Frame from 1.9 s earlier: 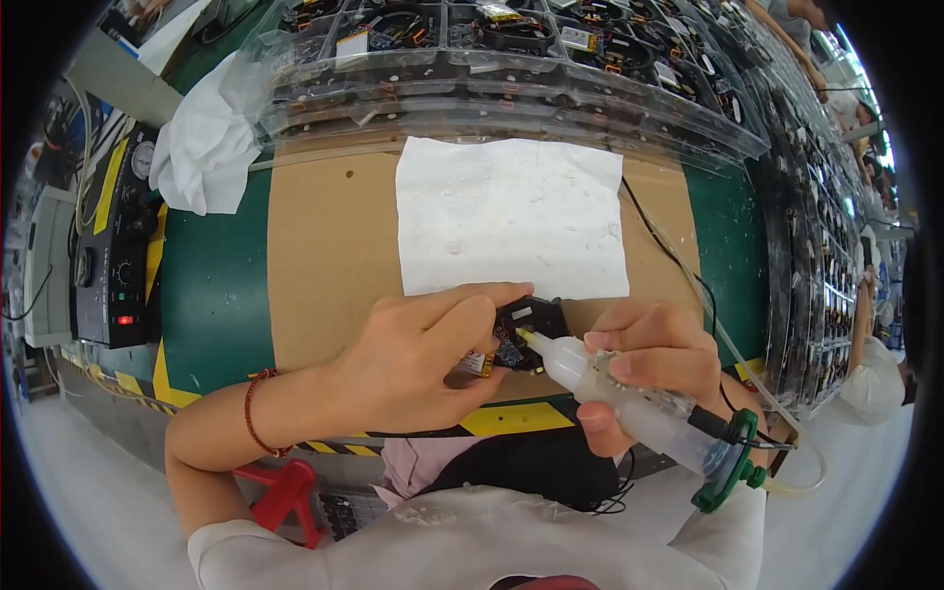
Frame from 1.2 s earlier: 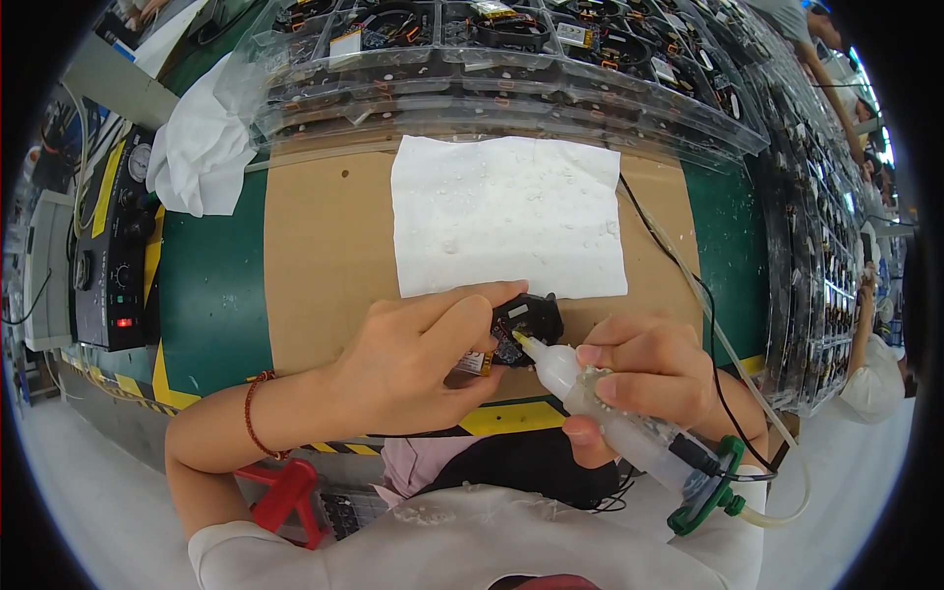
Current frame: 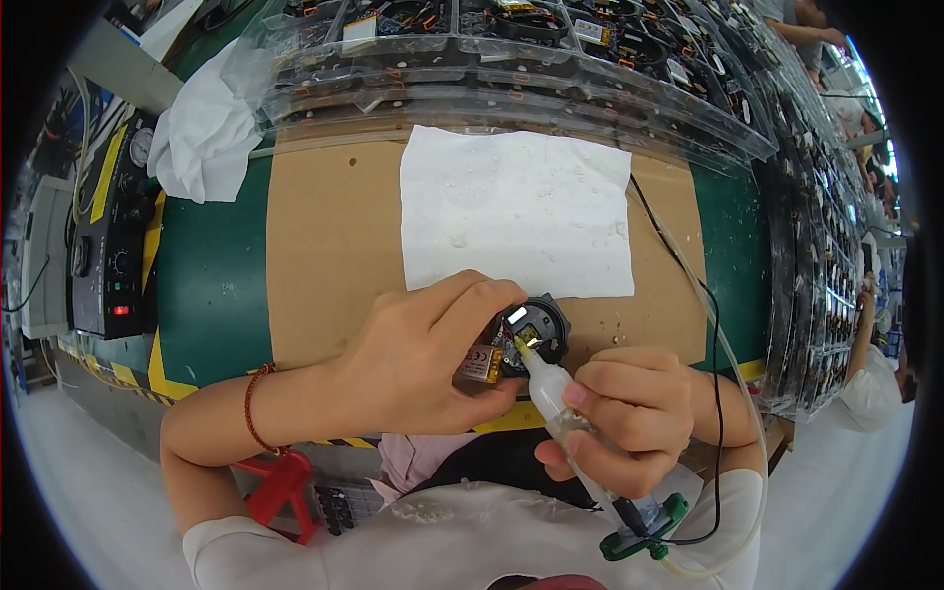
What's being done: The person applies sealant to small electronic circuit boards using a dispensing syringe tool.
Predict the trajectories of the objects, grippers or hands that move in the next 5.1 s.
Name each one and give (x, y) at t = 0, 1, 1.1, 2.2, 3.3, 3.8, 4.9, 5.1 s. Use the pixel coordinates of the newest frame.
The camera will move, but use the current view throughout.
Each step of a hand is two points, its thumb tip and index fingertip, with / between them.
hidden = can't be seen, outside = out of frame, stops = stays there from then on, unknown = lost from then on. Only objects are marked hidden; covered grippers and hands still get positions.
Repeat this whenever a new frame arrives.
glue dispensing syringe: (586, 445) (608, 435) (609, 435) (682, 339) (717, 234) (707, 238) (707, 255) (711, 261)
round black circuit module with battery: (529, 333) (529, 333) (530, 334) (523, 343) (540, 311) (542, 337) (538, 383) (537, 362)
left hand: (493, 369)/(520, 297) (503, 373)/(520, 296) (503, 374)/(520, 296) (493, 379)/(516, 302) (509, 360)/(547, 278) (515, 398)/(556, 309) (501, 429)/(547, 352) (510, 407)/(556, 330)
right hand: (543, 436)/(581, 446) (562, 443)/(612, 417) (563, 442)/(614, 416) (632, 348)/(666, 286) (727, 214)/(706, 196) (716, 213)/(698, 200) (734, 233)/(701, 218) (736, 239)/(703, 221)

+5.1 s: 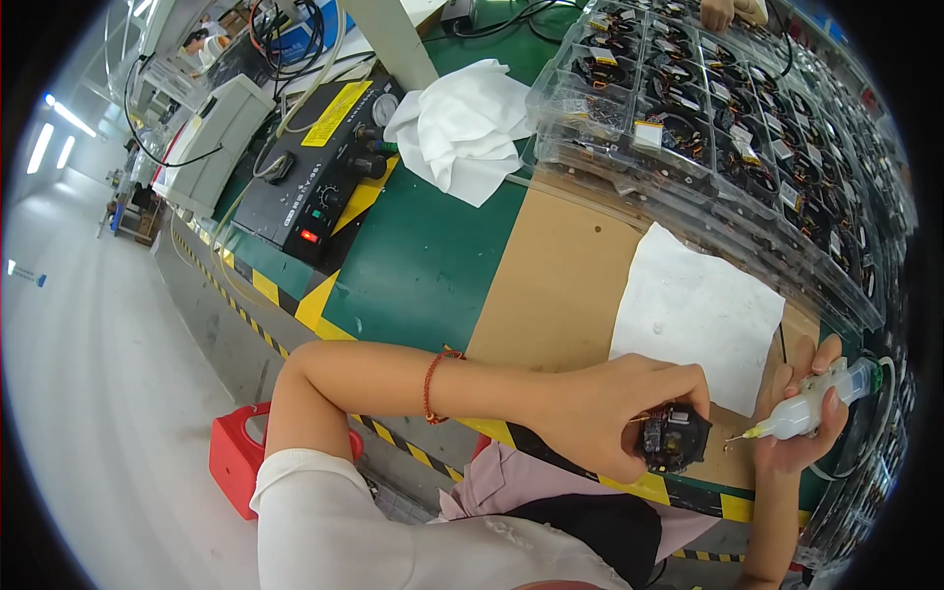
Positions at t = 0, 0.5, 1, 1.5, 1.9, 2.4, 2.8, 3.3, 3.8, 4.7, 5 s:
glue dispensing syringe: (811, 404) (794, 422) (777, 432) (779, 431) (781, 433) (778, 450) (766, 465) (764, 467) (764, 469) (785, 478) (779, 476)
round black circuit module with battery: (674, 440) (666, 414) (668, 418) (668, 419) (668, 419) (668, 417) (669, 416) (668, 416) (668, 415) (678, 401) (669, 390)
left hand: (639, 468)/(697, 420) (640, 436)/(684, 385) (645, 438)/(691, 387) (643, 439)/(690, 388) (643, 438)/(689, 387) (638, 439)/(682, 387) (638, 440)/(680, 386) (641, 439)/(680, 385) (644, 444)/(679, 381) (671, 430)/(697, 375) (667, 396)/(681, 358)
right hand: (833, 391)/(816, 372) (804, 415)/(803, 380) (761, 436)/(784, 388) (762, 434)/(786, 386) (768, 432)/(790, 387) (757, 450)/(790, 411) (724, 472)/(786, 429) (720, 481)/(782, 441) (720, 478)/(782, 433) (774, 486)/(806, 441) (768, 480)/(807, 439)

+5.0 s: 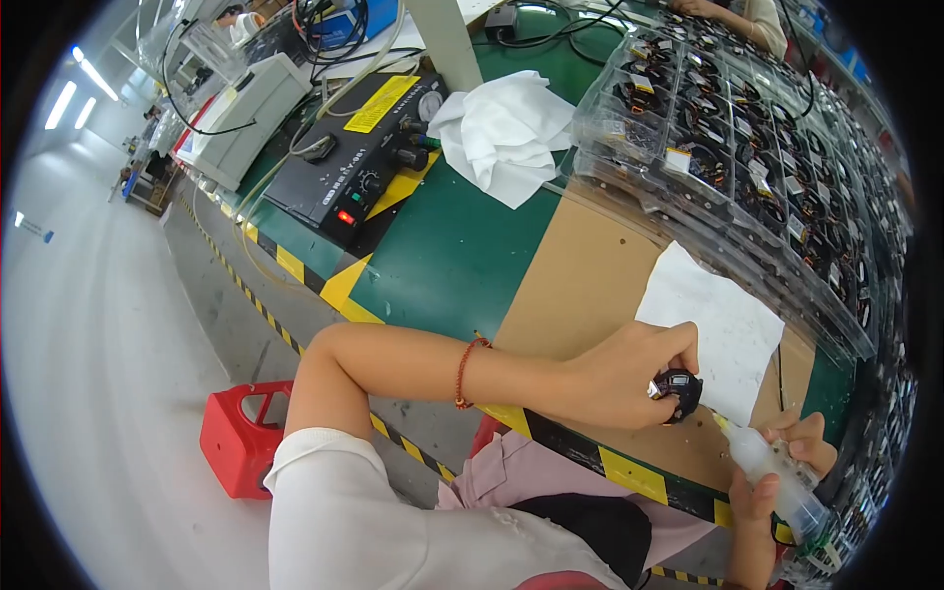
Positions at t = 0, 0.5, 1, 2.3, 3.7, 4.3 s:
glue dispensing syringe: (773, 478) (740, 488) (731, 481) (738, 474) (739, 472) (748, 470)
right hand: (764, 479)/(799, 447) (700, 480)/(753, 448) (683, 485)/(738, 449) (696, 470)/(750, 438) (698, 469)/(749, 434) (705, 478)/(760, 441)

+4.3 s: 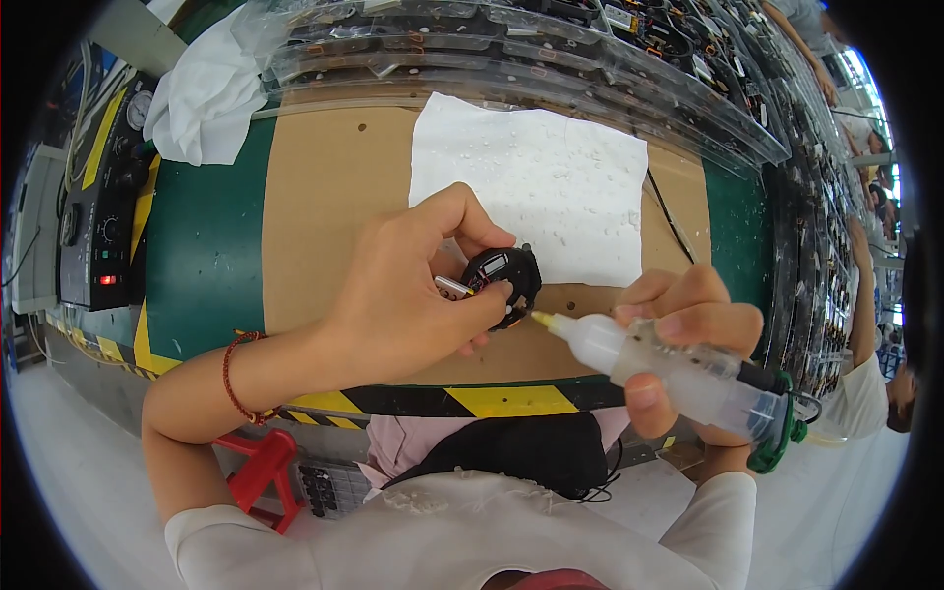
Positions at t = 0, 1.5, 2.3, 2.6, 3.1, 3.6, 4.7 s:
glue dispensing syringe: (667, 372) (672, 342) (674, 346) (715, 324) (673, 303) (675, 297) (672, 281)
round black circuit module with battery: (501, 283) (500, 287) (500, 284) (493, 287) outside outside outside
left hand: (500, 292)/(494, 248) (498, 295)/(494, 254) (494, 291)/(488, 258) (472, 284)/(471, 229) outside (271, 33)/outside unknown
right hand: (604, 397)/(670, 328) (609, 341)/(668, 285) (602, 352)/(664, 287) (656, 305)/(727, 266) (606, 275)/(666, 247) (614, 272)/(670, 242) (622, 257)/(662, 233)

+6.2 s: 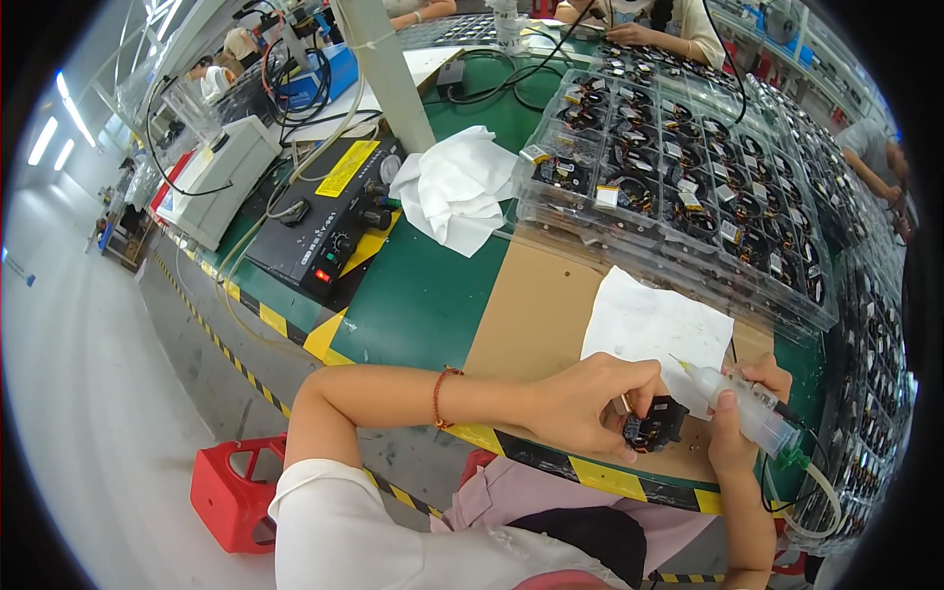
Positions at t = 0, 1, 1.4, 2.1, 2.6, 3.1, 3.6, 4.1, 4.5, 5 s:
glue dispensing syringe: (742, 410) (743, 416) (753, 432) (711, 449) (694, 467) (688, 472) (678, 482) (672, 483) (674, 482) (687, 479)
round black circuit module with battery: (655, 423) (646, 431) (637, 420) stops
left hand: (626, 457)/(629, 412) (625, 467)/(673, 416) (621, 443)/(637, 391) (621, 449)/(637, 396) (623, 446)/(640, 395) (618, 437)/(642, 395) (619, 442)/(642, 395) (629, 446)/(632, 395) stops
right hand: (717, 396)/(747, 374) (718, 396)/(749, 373) (739, 426)/(765, 392) (669, 459)/(714, 419) (653, 477)/(696, 436) (648, 482)/(691, 444) (645, 483)/(686, 453) (643, 478)/(675, 465) (645, 477)/(679, 464) (645, 485)/(687, 453)

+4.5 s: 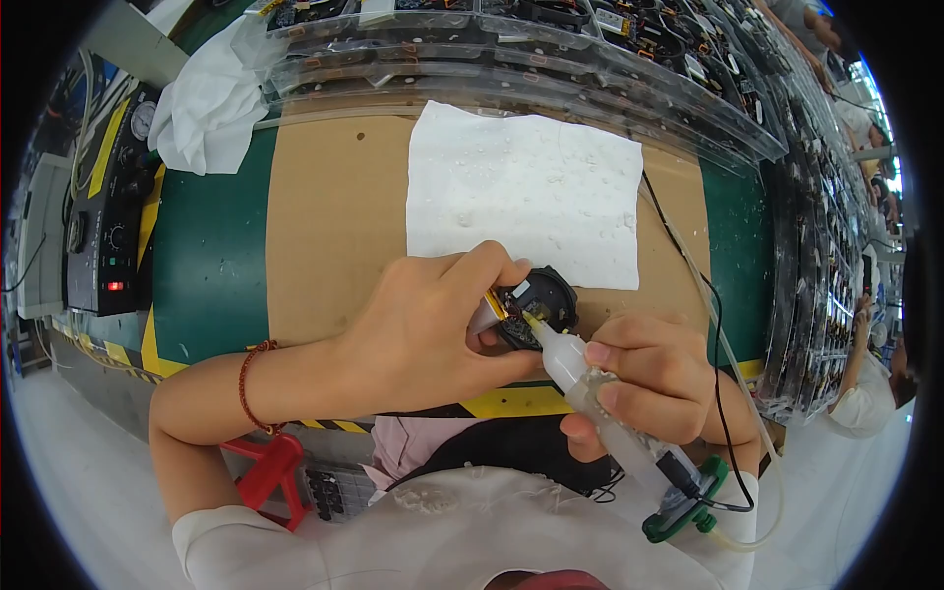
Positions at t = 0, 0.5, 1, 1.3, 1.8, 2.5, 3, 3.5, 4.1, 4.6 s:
glue dispensing syringe: (609, 419) (628, 409) (635, 398) (659, 373) (680, 340) (684, 337) (684, 337) (679, 344) (684, 333) (678, 332)
round black circuit module with battery: (535, 307) (536, 309) (534, 308) (529, 313) (525, 315) (523, 318) stops
left hand: (528, 355)/(510, 284) (536, 359)/(508, 284) (535, 360)/(509, 285) (515, 363)/(511, 284) (507, 358)/(505, 280) (506, 360)/(508, 281) (506, 360)/(511, 287) (500, 358)/(515, 289) (508, 361)/(522, 294) (509, 357)/(523, 292)
right hand: (562, 411)/(611, 395) (566, 417)/(620, 377) (578, 413)/(636, 364) (594, 389)/(652, 326) (626, 356)/(670, 287) (631, 346)/(676, 281) (625, 342)/(676, 280) (623, 356)/(675, 290) (625, 336)/(670, 269) (624, 341)/(665, 276)

